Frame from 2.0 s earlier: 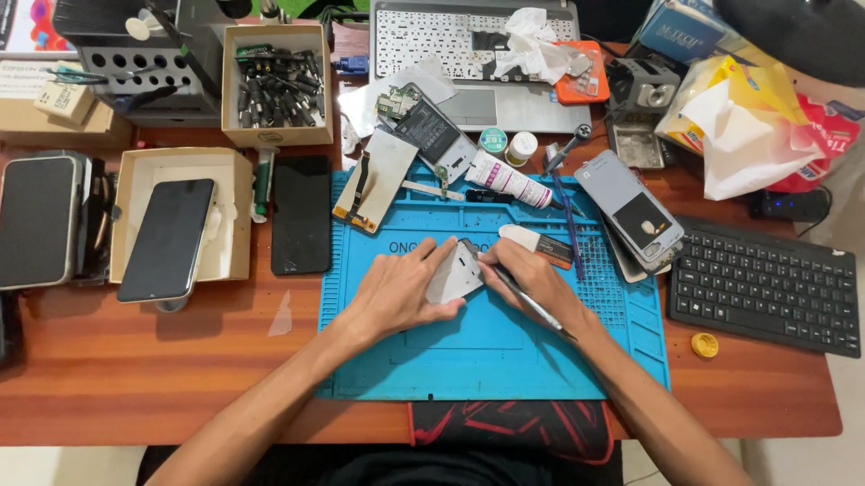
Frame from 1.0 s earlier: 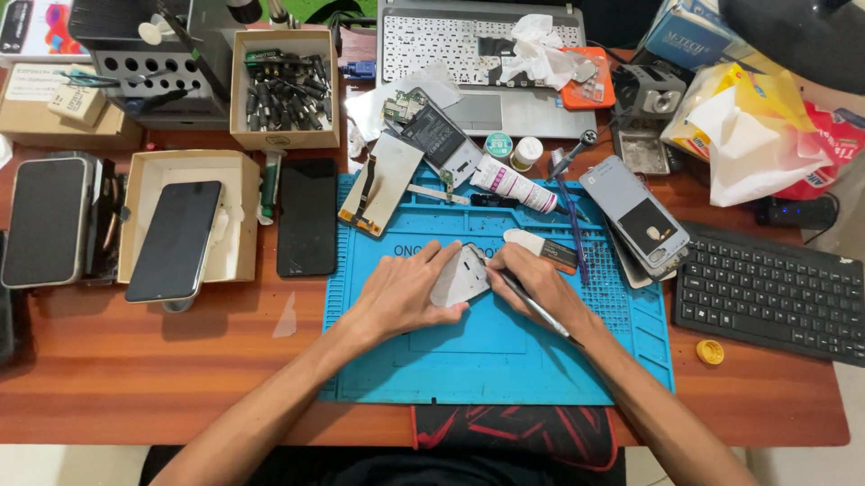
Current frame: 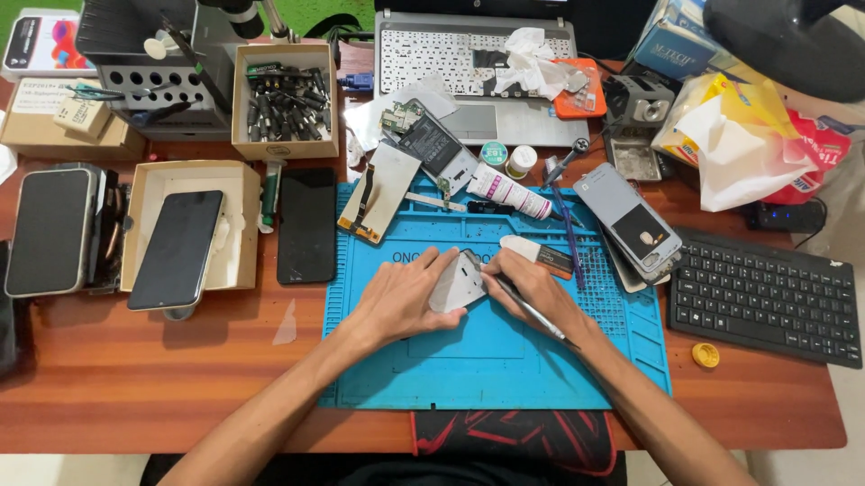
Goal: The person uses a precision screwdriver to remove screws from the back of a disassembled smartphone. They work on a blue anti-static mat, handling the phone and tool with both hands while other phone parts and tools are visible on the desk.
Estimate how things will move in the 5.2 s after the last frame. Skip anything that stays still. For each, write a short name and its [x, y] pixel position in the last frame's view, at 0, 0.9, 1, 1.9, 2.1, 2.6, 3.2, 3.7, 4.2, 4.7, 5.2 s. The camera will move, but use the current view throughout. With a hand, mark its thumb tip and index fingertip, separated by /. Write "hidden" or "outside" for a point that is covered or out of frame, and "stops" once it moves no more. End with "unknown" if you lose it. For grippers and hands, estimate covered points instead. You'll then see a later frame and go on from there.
silver phone frame with black rim: [443, 289] [443, 292] [443, 291] [453, 291] [459, 274] [457, 226] [444, 249] [436, 250] stops
slim silver precision tool: [531, 309] [533, 313] [534, 312] [535, 288] [545, 289] [539, 291] [531, 298] [549, 308] [533, 336] [534, 337] [541, 335]
left hand: [460, 314]/[458, 254] [459, 316]/[457, 255] [460, 317]/[457, 255] [461, 319]/[478, 254] [458, 299]/[486, 249] [450, 251]/[438, 221] [456, 268]/[444, 246] [451, 272]/[440, 259] [448, 272]/[424, 240] [441, 264]/[402, 234] [415, 279]/[440, 254]
right hand: [483, 277]/[489, 276] [484, 278]/[490, 278] [485, 278]/[493, 278] [496, 261]/[492, 249] [496, 260]/[492, 256] [487, 257]/[493, 270] [491, 252]/[510, 272] [506, 264]/[506, 255] [494, 299]/[496, 300] stops

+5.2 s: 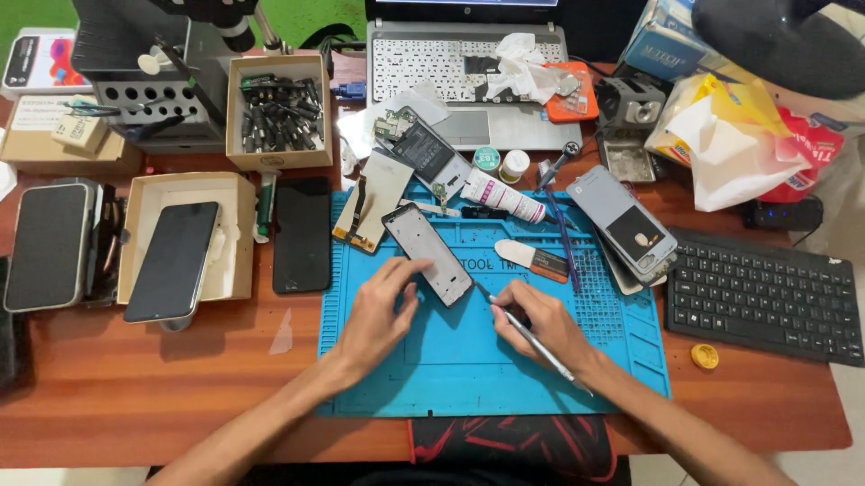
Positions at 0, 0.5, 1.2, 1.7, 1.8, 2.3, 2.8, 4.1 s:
slim silver precision tool: [537, 343] [550, 329] [531, 341] [539, 341] [539, 342] [536, 343] [539, 343] [535, 355]
left hand: [410, 288]/[434, 264] [441, 286]/[454, 280] [442, 287]/[461, 281] [442, 287]/[460, 281] [442, 287]/[460, 281] [445, 288]/[463, 280] [441, 296]/[464, 281] [441, 295]/[462, 281]
right hand: [489, 309]/[495, 308] [502, 299]/[505, 294] [492, 308]/[494, 305] [497, 305]/[501, 303] [498, 305]/[501, 305] [494, 308]/[501, 308] [495, 307]/[505, 311] [499, 331]/[503, 324]

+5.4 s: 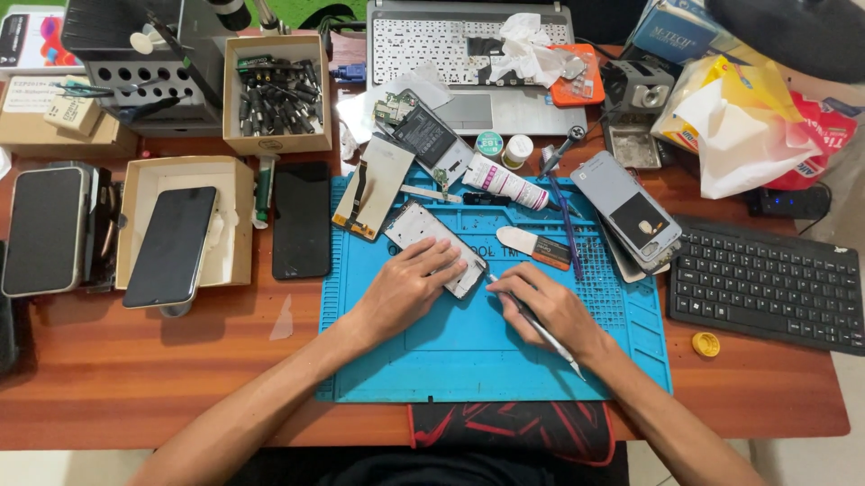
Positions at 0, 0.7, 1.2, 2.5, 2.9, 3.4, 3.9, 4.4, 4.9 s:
slim silver precision tool: [538, 327] [533, 320] [525, 309] [551, 300] [544, 299] [512, 279] [511, 278] [522, 283] [543, 300]
right hand: [502, 293]/[493, 289] [501, 295]/[500, 292] [497, 285]/[495, 285] [501, 275]/[502, 274] [495, 274]/[496, 271] [466, 254]/[468, 248] [467, 254]/[468, 248] [476, 258]/[479, 256] [497, 277]/[501, 275]

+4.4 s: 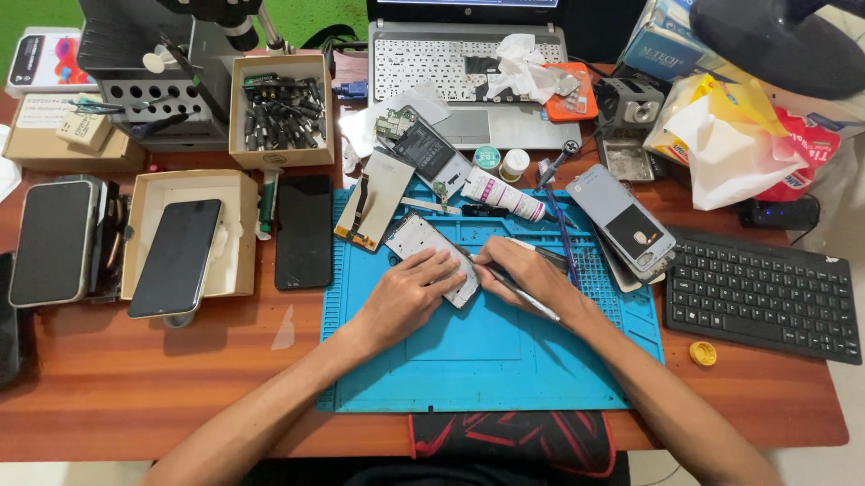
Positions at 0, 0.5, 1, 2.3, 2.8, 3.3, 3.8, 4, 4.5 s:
slim silver precision tool: [522, 293] [542, 311] [556, 324] [544, 338] [539, 336] [527, 324] [522, 316] [506, 305] [500, 298]
right hand: [476, 269]/[479, 267] [496, 288]/[500, 286] [510, 299]/[513, 296] [504, 306]/[506, 303] [501, 306]/[507, 306] [494, 293]/[501, 300] [484, 284]/[491, 290] [472, 273]/[477, 279] [464, 271]/[472, 276]

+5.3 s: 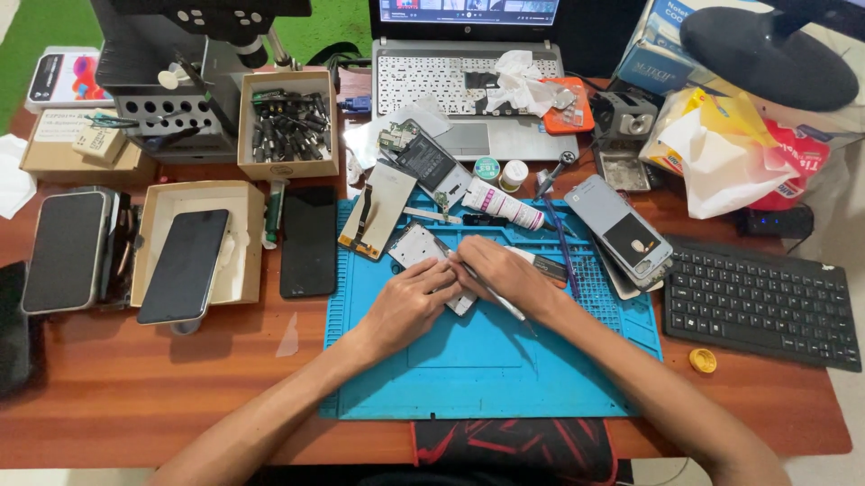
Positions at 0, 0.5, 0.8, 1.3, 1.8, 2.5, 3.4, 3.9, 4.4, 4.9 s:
slim silver precision tool: [495, 293] [546, 337] [555, 343] [531, 308] [527, 309] [530, 311] [539, 313] [541, 313] [549, 319] [555, 320]
right hand: [456, 265]/[462, 267] [504, 309]/[511, 311] [519, 312]/[523, 316] [493, 271]/[486, 270] [489, 276]/[475, 259] [492, 284]/[491, 275] [495, 288]/[496, 282] [497, 289]/[499, 281] [498, 290]/[506, 289] [505, 296]/[514, 297]

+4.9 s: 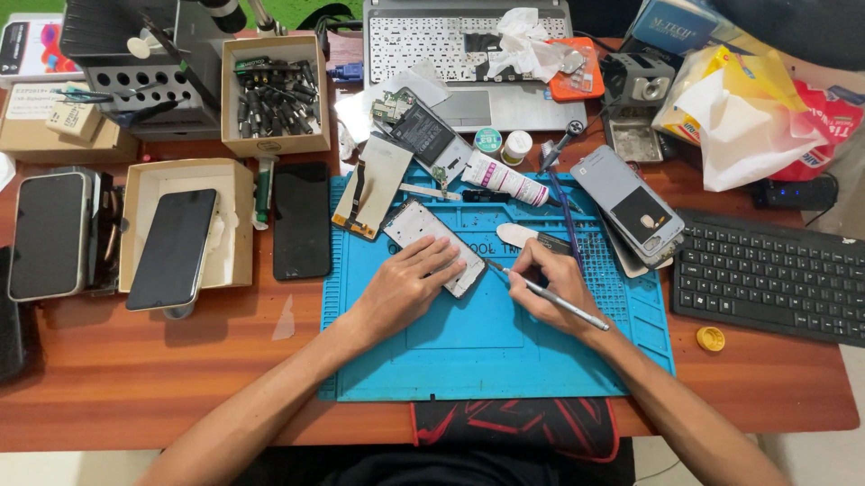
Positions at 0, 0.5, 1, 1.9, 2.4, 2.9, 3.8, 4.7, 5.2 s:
slim silver precision tool: [558, 300] [555, 307] [550, 301] [532, 289] [522, 292] [529, 295] [533, 307] [500, 282] [501, 282]
right hand: [506, 275]/[515, 276] [502, 279]/[509, 281] [497, 273]/[503, 274] [487, 265]/[491, 260] [483, 268]/[486, 261] [488, 270]/[487, 260] [495, 281]/[497, 279] [456, 250]/[463, 254] [458, 254]/[467, 256]

